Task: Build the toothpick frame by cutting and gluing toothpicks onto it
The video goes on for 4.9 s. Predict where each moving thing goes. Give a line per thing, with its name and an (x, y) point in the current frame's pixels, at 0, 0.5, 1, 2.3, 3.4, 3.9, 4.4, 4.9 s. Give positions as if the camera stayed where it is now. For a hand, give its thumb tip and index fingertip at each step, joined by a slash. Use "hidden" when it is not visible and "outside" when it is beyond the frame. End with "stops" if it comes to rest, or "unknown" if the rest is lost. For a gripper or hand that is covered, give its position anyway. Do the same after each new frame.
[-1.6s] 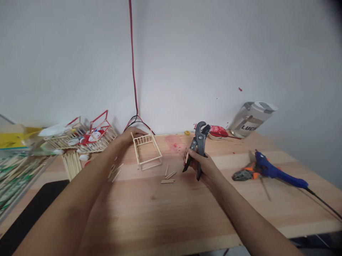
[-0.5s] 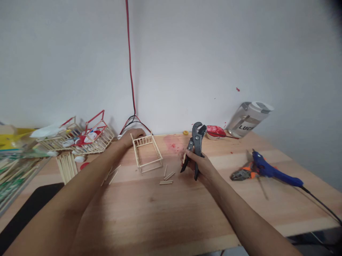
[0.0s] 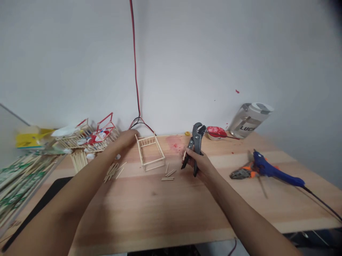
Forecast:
left hand: (137, 140)/(138, 141) (127, 134)/(126, 137) (189, 159)/(182, 163) (184, 160)/(178, 161) (190, 164)/(186, 166) (184, 158)/(186, 167) (184, 158)/(185, 168) (188, 161)/(180, 160)
right hand: (185, 148)/(185, 151) (188, 151)/(187, 153) (186, 152)/(186, 159) (182, 154)/(184, 160) (185, 155)/(187, 162) (185, 155)/(187, 163) stops

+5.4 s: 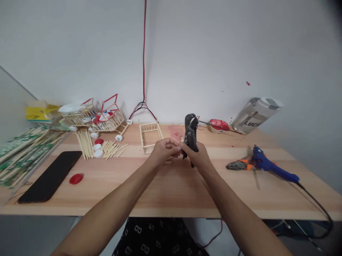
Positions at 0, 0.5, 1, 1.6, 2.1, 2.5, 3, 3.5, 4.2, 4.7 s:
black cutting pliers: (191, 136) (194, 135) (198, 135) (197, 136) (191, 136) (199, 139) (208, 165) stops
short wooden toothpick: (181, 144) (181, 144) (184, 144) (184, 145) (181, 146) (184, 145) (195, 154) (193, 158) stops
short wooden toothpick: hidden hidden (183, 147) (182, 146) (182, 145) (182, 144) (193, 154) (192, 157) stops
left hand: (185, 148)/(178, 147) (186, 148)/(180, 148) (187, 154)/(184, 149) (186, 148)/(184, 152) (186, 147)/(180, 152) (187, 149)/(181, 154) (196, 161)/(191, 164) (196, 163)/(189, 168) stops
right hand: (181, 143)/(184, 149) (182, 142)/(185, 149) (186, 139)/(187, 147) (185, 140)/(185, 149) (181, 143)/(184, 150) (190, 144)/(190, 152) (213, 168)/(206, 180) (211, 169)/(208, 184) (211, 170)/(210, 185) (211, 171)/(213, 187)

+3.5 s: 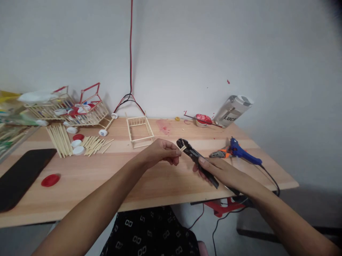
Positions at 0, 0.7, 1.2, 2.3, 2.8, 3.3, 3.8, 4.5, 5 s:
right hand: (198, 158)/(194, 172) (198, 159)/(196, 173) (197, 160)/(199, 174) (197, 161)/(199, 173) (197, 162)/(202, 175) (196, 163)/(202, 171) (195, 164)/(200, 173) (191, 162)/(200, 176) (190, 160)/(199, 173)

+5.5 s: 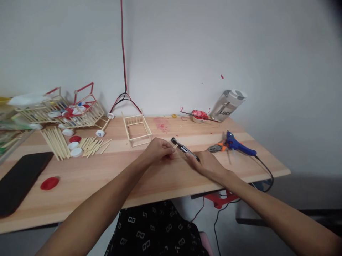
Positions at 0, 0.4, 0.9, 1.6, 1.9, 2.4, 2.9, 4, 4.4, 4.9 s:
black cutting pliers: (185, 150) (184, 150) (186, 146) (191, 149) (190, 146) (191, 146) (191, 147) (195, 146) (189, 146) (191, 148)
short wooden toothpick: (175, 147) (175, 147) (175, 144) (178, 142) (178, 141) (179, 142) (180, 143) (183, 143) (178, 142) (177, 140)
short wooden toothpick: (174, 146) (174, 147) (174, 144) (177, 141) (177, 140) (177, 142) (178, 142) (163, 148) hidden hidden
left hand: (175, 151)/(173, 155) (175, 152)/(173, 155) (176, 148)/(173, 151) (180, 145)/(178, 147) (180, 144)/(178, 146) (180, 145)/(179, 148) (180, 145)/(179, 148) (157, 147)/(158, 151) (179, 144)/(178, 147) (178, 143)/(178, 143)
right hand: (185, 153)/(195, 167) (186, 153)/(194, 166) (189, 150)/(196, 167) (194, 147)/(198, 167) (193, 149)/(201, 165) (194, 151)/(202, 164) (193, 151)/(205, 164) (199, 152)/(208, 166) (191, 152)/(198, 162) (194, 148)/(197, 168)

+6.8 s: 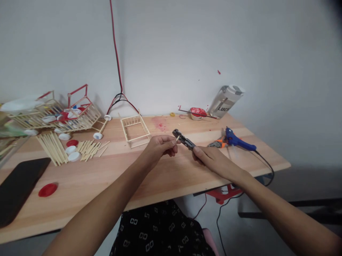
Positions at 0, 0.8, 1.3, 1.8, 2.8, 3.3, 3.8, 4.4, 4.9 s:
right hand: (193, 148)/(199, 162) (193, 149)/(203, 164) (194, 154)/(203, 156) (196, 154)/(204, 159) (196, 152)/(204, 164) (196, 150)/(204, 165) (197, 150)/(196, 163) (195, 151)/(203, 165) (194, 149)/(200, 165)

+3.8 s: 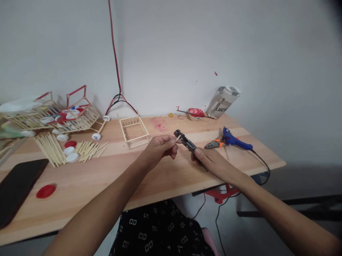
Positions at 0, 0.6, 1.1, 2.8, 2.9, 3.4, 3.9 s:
short wooden toothpick: (178, 139) (178, 139) (177, 140) (156, 128) (157, 132) (151, 147) (150, 146)
left hand: (178, 140)/(181, 144) (178, 141)/(181, 146) (178, 141)/(180, 147) (159, 130)/(157, 131) (157, 136)/(155, 138) (151, 149)/(150, 151) (148, 149)/(149, 150)

